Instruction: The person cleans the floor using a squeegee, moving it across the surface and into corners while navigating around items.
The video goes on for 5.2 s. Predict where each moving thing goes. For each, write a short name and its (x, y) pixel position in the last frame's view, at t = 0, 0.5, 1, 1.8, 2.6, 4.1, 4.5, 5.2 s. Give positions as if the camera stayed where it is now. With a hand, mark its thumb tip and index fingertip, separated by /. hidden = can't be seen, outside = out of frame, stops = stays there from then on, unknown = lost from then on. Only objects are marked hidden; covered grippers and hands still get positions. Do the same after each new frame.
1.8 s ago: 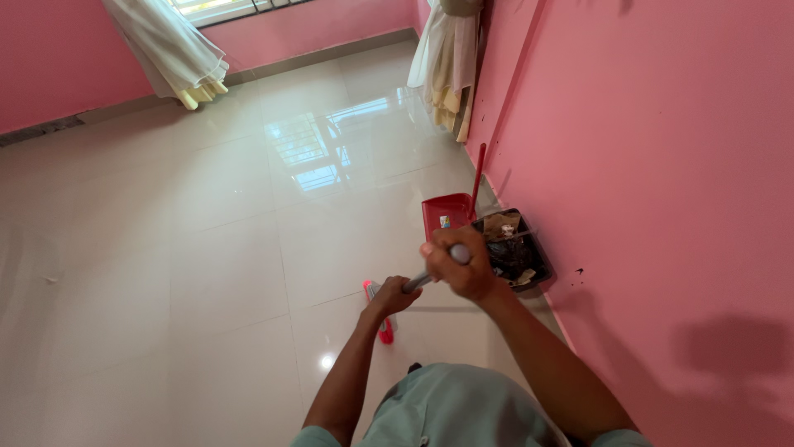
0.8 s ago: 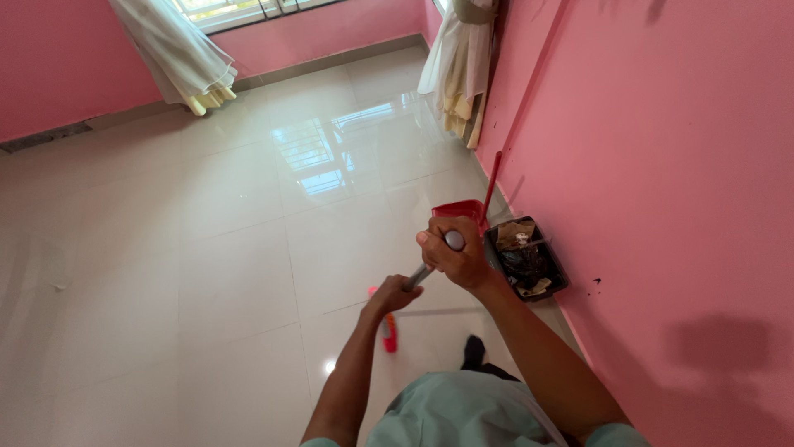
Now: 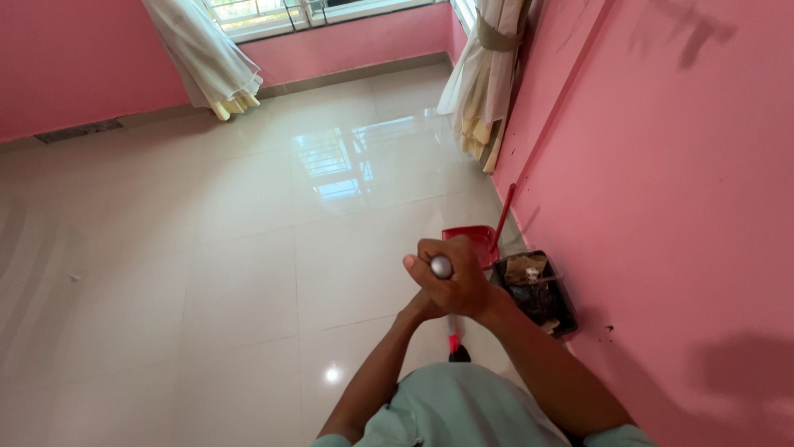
floor brush with grey handle and red head: (450, 318) (403, 280) (450, 297) (412, 256) (403, 241) (379, 205) (382, 179) (377, 187)
left hand: (468, 288)/(469, 266) (416, 280)/(408, 289) (463, 297)/(455, 298) (421, 261)/(413, 256) (413, 257)/(416, 251) (397, 231)/(391, 237) (406, 207)/(404, 210) (395, 215)/(386, 223)
right hand: (409, 260)/(440, 275) (432, 239)/(450, 263) (428, 244)/(453, 263) (450, 213)/(466, 235) (406, 194)/(428, 209) (376, 127)/(396, 149) (343, 135)/(369, 151) (368, 109)/(388, 131)

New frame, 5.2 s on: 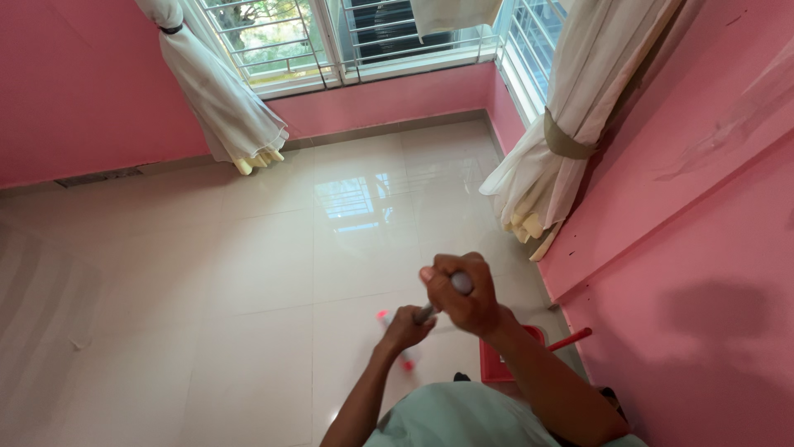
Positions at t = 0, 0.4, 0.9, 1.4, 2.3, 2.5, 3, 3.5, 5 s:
floor brush with grey handle and red head: (424, 314) (438, 304) (457, 273) (481, 268) (510, 232) (509, 230) (445, 253) (482, 229) (475, 224)
left hand: (434, 318)/(423, 326) (451, 303)/(444, 304) (455, 283)/(449, 287) (480, 273)/(482, 272) (525, 243)/(528, 237) (525, 249)/(526, 236) (451, 267)/(444, 272) (494, 235)/(496, 236) (489, 229)/(493, 232)
right hand: (434, 268)/(459, 295) (434, 267)/(462, 284) (502, 211)/(522, 236) (478, 228)/(500, 244) (497, 196)/(512, 214) (486, 202)/(509, 217) (493, 188)/(505, 211) (421, 219)/(439, 231) (452, 190)/(469, 207)

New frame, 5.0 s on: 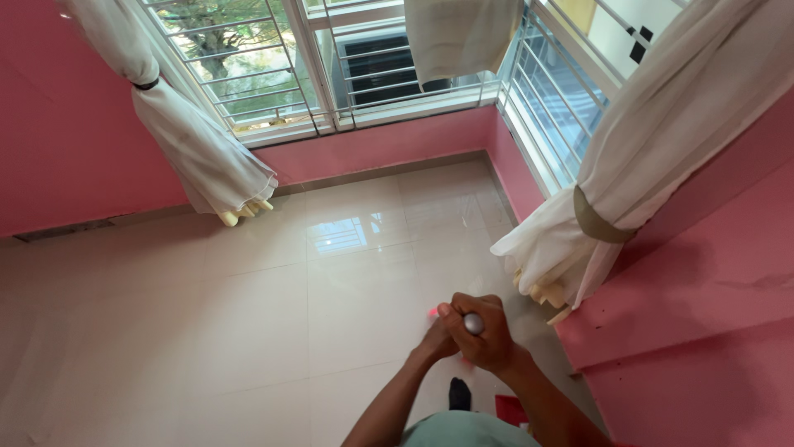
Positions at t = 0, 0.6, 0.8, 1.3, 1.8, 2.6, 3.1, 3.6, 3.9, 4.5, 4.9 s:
floor brush with grey handle and red head: (469, 325) (454, 310) (488, 289) (470, 305) (458, 301) (455, 293) (459, 276) (444, 270) (407, 280) (428, 234) (376, 247)
left hand: (484, 318)/(488, 319) (458, 315)/(454, 309) (499, 306)/(496, 299) (483, 319)/(467, 322) (462, 308)/(452, 317) (462, 305)/(453, 307) (474, 290)/(475, 286) (467, 278)/(467, 280) (424, 294)/(412, 300) (447, 260)/(447, 262) (394, 256)/(387, 265)
right hand: (442, 308)/(462, 326) (497, 239)/(516, 267) (471, 258)/(491, 282) (485, 250)/(505, 273) (526, 232)/(539, 258) (484, 246)/(498, 270) (469, 231)/(480, 255) (418, 239)/(433, 255) (425, 218)/(434, 241) (397, 187)/(414, 208) (370, 178)/(382, 201)

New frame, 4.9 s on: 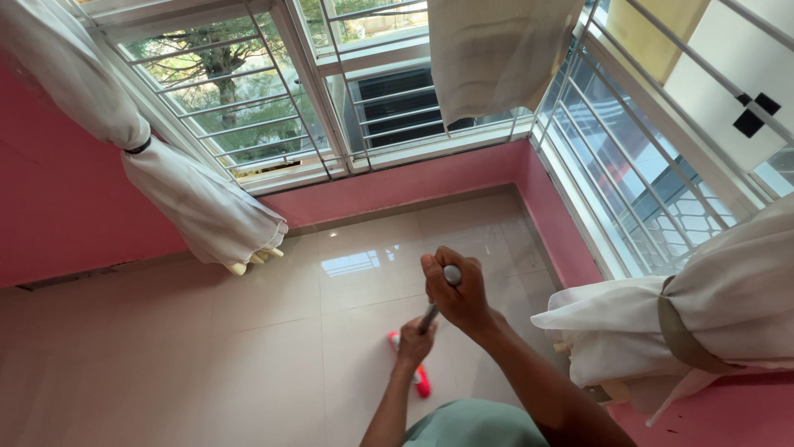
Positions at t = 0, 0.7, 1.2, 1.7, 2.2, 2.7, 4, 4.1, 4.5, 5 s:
floor brush with grey handle and red head: (426, 322) (460, 307) (417, 320) (439, 291) (433, 313) (513, 254) (542, 220) (543, 220) (508, 232) (519, 224)
left hand: (438, 317)/(431, 326) (496, 315)/(493, 306) (429, 321)/(422, 327) (482, 299)/(475, 285) (441, 318)/(430, 330) (523, 263)/(522, 263) (527, 213)/(540, 221) (539, 199)/(544, 216) (511, 249)/(498, 257) (520, 246)/(509, 255)
right hand: (426, 260)/(441, 285) (429, 286)/(451, 303) (427, 266)/(444, 286) (415, 273)/(439, 286) (440, 250)/(455, 270) (502, 220)/(517, 236) (506, 202)/(524, 211) (505, 203)/(522, 212) (537, 165)/(549, 186) (567, 137)/(570, 158)

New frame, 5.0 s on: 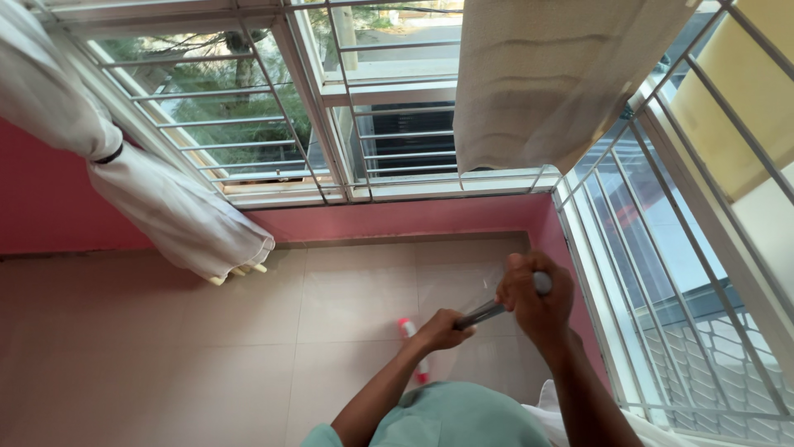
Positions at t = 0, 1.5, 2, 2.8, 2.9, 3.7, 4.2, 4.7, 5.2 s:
floor brush with grey handle and red head: (468, 322) (433, 297) (403, 286) (465, 231) (452, 230) (436, 184) (446, 217) (398, 238) (413, 230)
left hand: (476, 329)/(464, 336) (454, 303)/(450, 304) (412, 300)/(402, 308) (474, 252)/(460, 260) (459, 247)/(447, 256) (488, 208)/(474, 183) (465, 233)/(461, 222) (406, 258)/(393, 268) (427, 252)/(420, 255)
right hand: (522, 258)/(522, 283) (399, 272)/(421, 288) (420, 224)/(432, 246) (470, 161)/(481, 178) (470, 152)/(480, 171) (426, 155)/(439, 169) (431, 151)/(447, 169) (418, 161)/(428, 180) (414, 163)/(426, 181)

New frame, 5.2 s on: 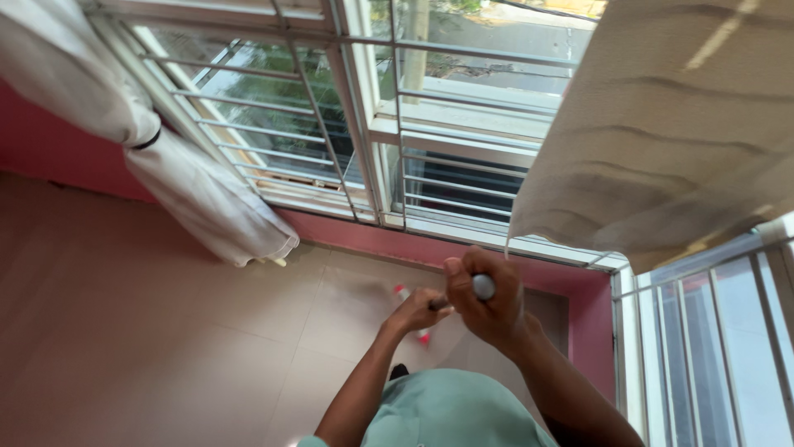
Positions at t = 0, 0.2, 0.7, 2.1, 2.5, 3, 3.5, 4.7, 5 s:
floor brush with grey handle and red head: (438, 303) (441, 291) (388, 312) (407, 300) (395, 293) (402, 276) (401, 258) (329, 283) (322, 291)
left hand: (450, 310)/(442, 310) (472, 282)/(473, 278) (404, 314)/(399, 315) (427, 293)/(420, 284) (421, 281)/(415, 281) (415, 269)/(410, 275) (418, 259)/(412, 274) (355, 277)/(349, 294) (342, 282)/(339, 293)
right hand: (456, 266)/(464, 287) (409, 277)/(432, 290) (415, 254)/(426, 275) (396, 253)/(426, 262) (365, 278)/(402, 275) (426, 215)/(445, 229) (378, 194)/(405, 205) (265, 260)/(299, 265) (290, 238)/(322, 252)

